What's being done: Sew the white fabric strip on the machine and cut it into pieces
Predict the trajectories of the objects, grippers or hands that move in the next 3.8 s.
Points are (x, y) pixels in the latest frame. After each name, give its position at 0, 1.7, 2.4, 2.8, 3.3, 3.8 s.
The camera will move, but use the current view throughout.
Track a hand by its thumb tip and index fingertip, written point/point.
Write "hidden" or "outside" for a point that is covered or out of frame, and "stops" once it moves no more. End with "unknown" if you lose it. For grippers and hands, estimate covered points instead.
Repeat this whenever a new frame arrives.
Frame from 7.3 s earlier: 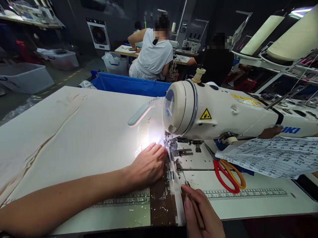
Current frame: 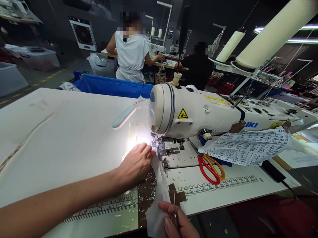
white fabric piece: (159, 195) (158, 187) (159, 182) (152, 178) (156, 182) (151, 164)
thin metal tool with brown handle: hidden hidden hidden hidden (167, 167) (162, 160)
left hand: (152, 158)/(152, 156) (149, 166)/(154, 161) (150, 161)/(153, 157) (149, 149)/(151, 151) (155, 149)/(151, 153) (155, 150)/(149, 154)

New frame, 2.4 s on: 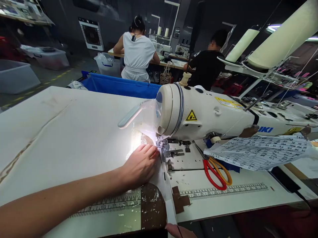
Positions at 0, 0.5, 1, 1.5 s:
white fabric piece: (163, 184) (156, 179) (160, 184) (155, 165)
thin metal tool with brown handle: hidden hidden (171, 169) (166, 161)
left hand: (154, 162)/(157, 158) (153, 150)/(155, 152) (160, 150)/(155, 154) (159, 151)/(153, 154)

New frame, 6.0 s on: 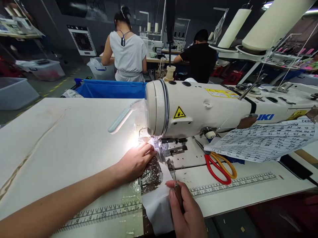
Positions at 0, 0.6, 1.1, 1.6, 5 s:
white fabric piece: (159, 198) (157, 193) (150, 187) (151, 181) (151, 171)
thin metal tool with brown handle: (177, 190) (173, 181) (162, 179) (166, 185) (165, 159)
left hand: (152, 156)/(157, 154) (151, 157)/(156, 155) (152, 156)/(155, 155) (154, 149)/(153, 153) (150, 149)/(153, 151)
right hand: (172, 189)/(166, 185) (169, 180)/(163, 177) (162, 186)/(154, 177) (166, 192)/(160, 180) (167, 173)/(164, 161)

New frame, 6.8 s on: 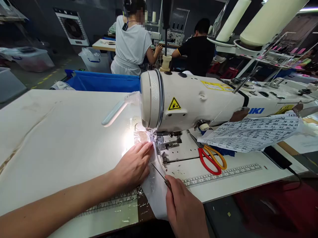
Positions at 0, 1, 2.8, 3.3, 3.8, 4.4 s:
white fabric piece: (155, 185) (150, 173) (143, 142) (142, 139) stops
thin metal tool with brown handle: (165, 180) (153, 167) hidden hidden (171, 191) (152, 160)
narrow white elastic strip: hidden hidden (165, 193) (165, 193) (164, 190) (158, 159)
left hand: (149, 162)/(155, 151) (146, 158)/(152, 150) (152, 169)/(156, 156) (153, 169)/(156, 156) (150, 159)/(152, 153) (148, 156)/(151, 154)
right hand: (172, 189)/(164, 177) (163, 174)/(154, 165) unknown

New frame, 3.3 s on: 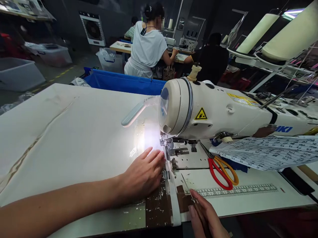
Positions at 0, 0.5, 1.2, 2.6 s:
thin metal tool with brown handle: hidden (183, 200) (163, 165) hidden
narrow white elastic strip: (174, 202) (173, 197) (168, 165) hidden
left hand: (163, 174)/(166, 161) (160, 164)/(161, 158) (158, 160)/(160, 158) outside

